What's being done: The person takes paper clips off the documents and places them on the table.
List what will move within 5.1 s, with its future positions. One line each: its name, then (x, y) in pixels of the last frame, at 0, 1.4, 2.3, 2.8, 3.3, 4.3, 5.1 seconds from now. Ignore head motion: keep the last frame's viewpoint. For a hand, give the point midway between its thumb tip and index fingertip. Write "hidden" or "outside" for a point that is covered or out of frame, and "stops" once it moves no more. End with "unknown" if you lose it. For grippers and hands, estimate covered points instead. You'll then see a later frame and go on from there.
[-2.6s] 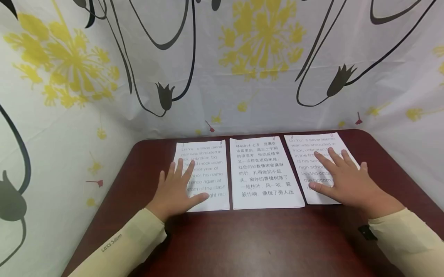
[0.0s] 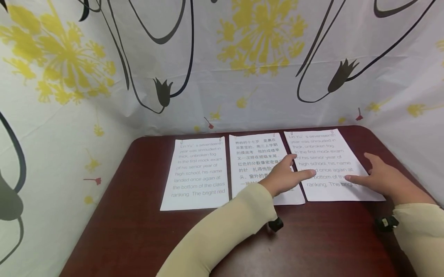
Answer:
English printed document: (326, 163) (326, 163) (327, 163) (328, 164) (328, 164) (326, 153) (305, 149)
pink paper clip: (332, 132) (332, 132) (331, 132) (330, 132) (329, 129) (327, 109) (316, 95)
red paper clip: (291, 135) (291, 135) (290, 135) (290, 136) (288, 136) (287, 132) (264, 112)
left hand: (311, 162) (322, 162) (313, 159) (311, 158) (309, 160) (297, 154) (265, 128)
right hand: (363, 167) (363, 167) (365, 167) (364, 163) (369, 162) (366, 153) (348, 153)

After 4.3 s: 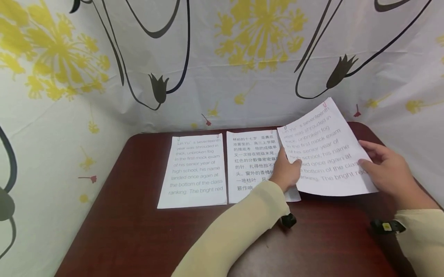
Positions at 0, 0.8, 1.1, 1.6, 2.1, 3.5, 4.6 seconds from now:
English printed document: (324, 151) (303, 147) (293, 147) (275, 143) (258, 150) (257, 157) (263, 163)
pink paper clip: (325, 105) (315, 92) (304, 92) (294, 85) (286, 92) (298, 106) (306, 115)
red paper clip: (285, 129) (262, 109) (250, 106) (234, 98) (220, 100) (219, 108) (225, 113)
left hand: (295, 151) (263, 125) (251, 121) (233, 117) (218, 121) (215, 132) (220, 136)
right hand: (364, 150) (347, 150) (334, 153) (318, 149) (303, 144) (309, 107) (309, 113)

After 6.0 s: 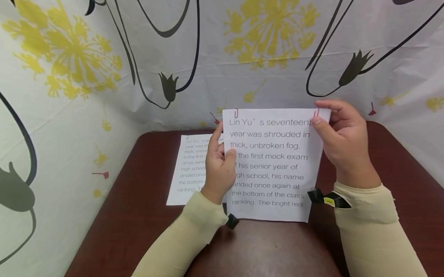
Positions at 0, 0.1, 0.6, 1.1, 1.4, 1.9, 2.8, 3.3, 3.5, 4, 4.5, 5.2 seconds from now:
pink paper clip: (316, 113) (317, 113) (317, 113) (317, 114) (316, 114) (316, 114) (317, 113) (317, 113) (317, 113) (318, 112) (320, 109) (326, 105)
right hand: (319, 110) (319, 110) (320, 109) (319, 110) (319, 110) (319, 110) (319, 110) (319, 109) (319, 109) (320, 108) (322, 105) (333, 101)

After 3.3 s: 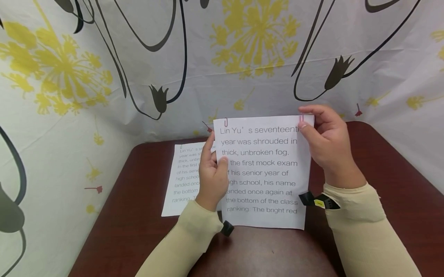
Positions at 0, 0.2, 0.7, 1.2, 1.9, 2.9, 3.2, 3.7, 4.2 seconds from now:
pink paper clip: (302, 119) (302, 118) (303, 118) (305, 115) (310, 111) (311, 110) (310, 112) stops
right hand: (304, 115) (303, 115) (305, 114) (306, 111) (316, 107) (312, 109) (311, 111) stops

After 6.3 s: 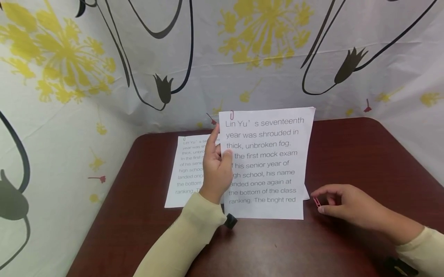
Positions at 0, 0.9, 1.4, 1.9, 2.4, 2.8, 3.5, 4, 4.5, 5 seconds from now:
pink paper clip: (317, 202) (317, 210) (316, 213) stops
red paper clip: (232, 115) (232, 115) (232, 115) (232, 115) (232, 115) (231, 115) (233, 115) (233, 115) (234, 111) (236, 104)
right hand: (319, 203) (320, 213) (318, 198) (309, 165) (269, 132) (242, 115) (237, 116) (236, 116) (237, 111) (239, 105)

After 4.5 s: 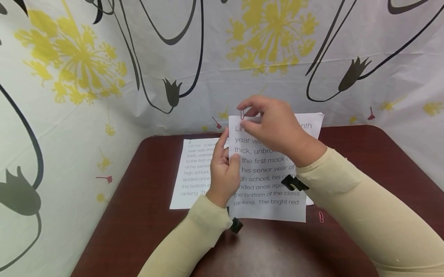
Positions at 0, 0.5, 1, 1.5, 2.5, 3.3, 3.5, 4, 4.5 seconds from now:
red paper clip: (242, 115) (244, 108) (253, 107) (286, 111) (325, 164) (330, 198) (330, 204) (329, 213) (327, 215)
right hand: (245, 115) (247, 109) (255, 106) (287, 112) (328, 166) (332, 198) (331, 204) (330, 215) (329, 217)

